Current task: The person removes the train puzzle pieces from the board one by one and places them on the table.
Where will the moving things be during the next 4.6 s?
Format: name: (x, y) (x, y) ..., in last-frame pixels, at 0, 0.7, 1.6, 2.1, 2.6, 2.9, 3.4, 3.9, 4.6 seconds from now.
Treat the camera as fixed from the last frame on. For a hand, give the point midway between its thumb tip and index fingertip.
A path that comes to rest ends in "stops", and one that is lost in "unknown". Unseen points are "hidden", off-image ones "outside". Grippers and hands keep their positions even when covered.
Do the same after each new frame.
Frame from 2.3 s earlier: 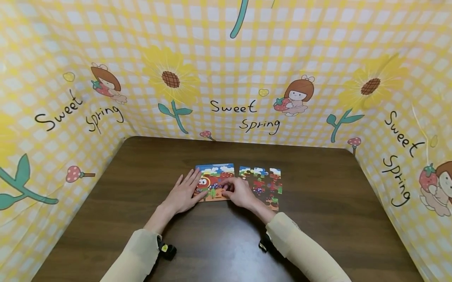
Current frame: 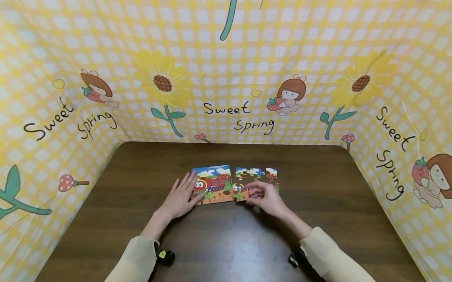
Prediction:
puzzle piece with sand and train wheels: (242, 196) (255, 203) (254, 204) (254, 204) (254, 204) (254, 204) hidden hidden hidden
left hand: (195, 183) (195, 183) (194, 183) (194, 182) (186, 187) (186, 188) unknown
right hand: (238, 193) (251, 200) (251, 198) (248, 187) (235, 177) (217, 178) (199, 189) stops

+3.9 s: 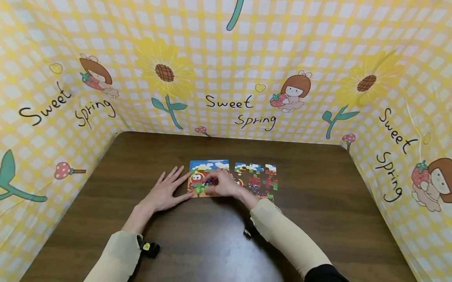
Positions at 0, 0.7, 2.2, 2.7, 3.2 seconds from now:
corner puzzle piece with green cactus: (195, 192) (197, 190) (229, 189) (238, 195) (237, 198)
right hand: (197, 186) (197, 185) (223, 186) (233, 193) (233, 195)

